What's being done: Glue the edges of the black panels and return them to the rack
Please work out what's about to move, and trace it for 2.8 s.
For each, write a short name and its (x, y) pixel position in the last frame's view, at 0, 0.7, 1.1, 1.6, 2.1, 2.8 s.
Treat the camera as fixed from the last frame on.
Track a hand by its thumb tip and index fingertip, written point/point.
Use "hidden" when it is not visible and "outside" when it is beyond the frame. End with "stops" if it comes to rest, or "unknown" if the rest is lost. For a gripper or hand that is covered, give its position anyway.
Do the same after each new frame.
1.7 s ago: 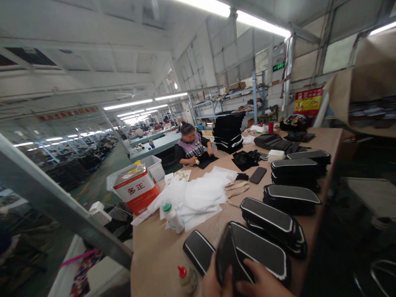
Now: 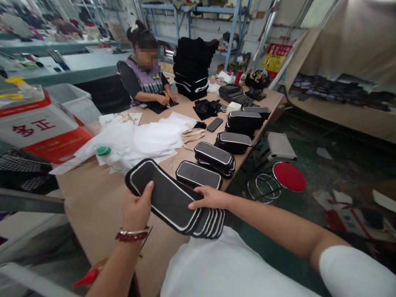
stack of black white-edged panels: (170, 200) (169, 229) (183, 220) (189, 199) (196, 172) (198, 173)
small stack of black white-edged panels: (150, 186) (150, 186) (150, 186) (150, 186) (150, 186) (160, 194)
left hand: (160, 184)/(154, 180) (151, 245)/(151, 224) (161, 238)/(161, 215) (165, 191)/(162, 184) (160, 194)/(160, 194) (166, 207)/(164, 203)
right hand: (187, 209)/(191, 202) (189, 220)/(187, 216) (202, 219)/(196, 201) (207, 192)/(208, 184) (207, 174)/(208, 164) (173, 199)/(175, 190)

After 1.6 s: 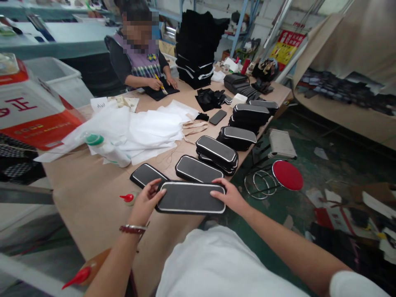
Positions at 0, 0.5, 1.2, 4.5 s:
stack of black white-edged panels: (191, 198) (198, 169) stops
small stack of black white-edged panels: (147, 177) (147, 177) (159, 192) (174, 213)
left hand: (165, 191)/(162, 181) (159, 191)/(159, 191) (166, 206)/(163, 201) (153, 209)/(152, 197)
right hand: (212, 194)/(213, 184) (211, 173)/(213, 162) (173, 197)/(175, 187) (213, 221)/(210, 217)

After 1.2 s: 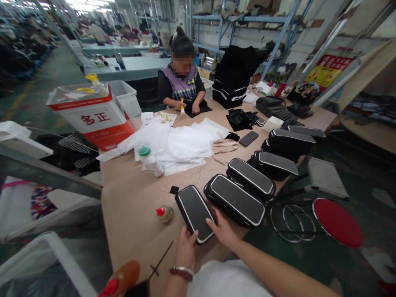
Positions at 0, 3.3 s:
small stack of black white-edged panels: (196, 213) (223, 250)
left hand: (199, 230)/(195, 222) (202, 240)/(198, 222)
right hand: (207, 222)/(208, 210) (265, 274)/(257, 265)

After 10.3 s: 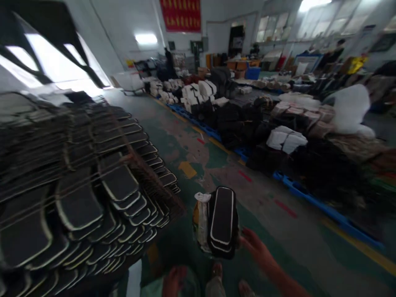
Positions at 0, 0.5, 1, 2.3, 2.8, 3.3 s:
right hand: (242, 239)/(240, 231) outside unknown

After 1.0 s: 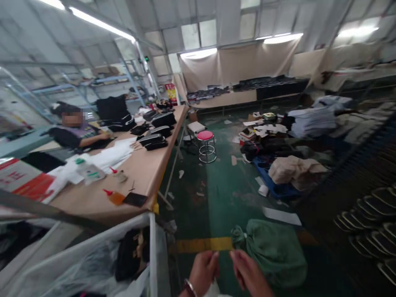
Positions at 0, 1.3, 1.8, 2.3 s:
amber glue bottle with red nozzle: (116, 197) (103, 188) (80, 258) hidden
right hand: (232, 259)/(232, 268) (113, 199)/(112, 190) unknown

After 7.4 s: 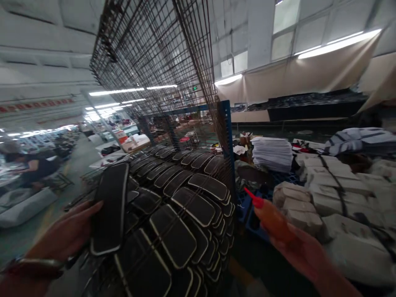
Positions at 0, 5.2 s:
amber glue bottle with red nozzle: (272, 219) (246, 195)
single black white-edged panel: (111, 206) (166, 266)
left hand: (109, 207)/(111, 199) (159, 255)/(168, 217)
right hand: (282, 225)/(272, 213) (253, 191)/(249, 184)

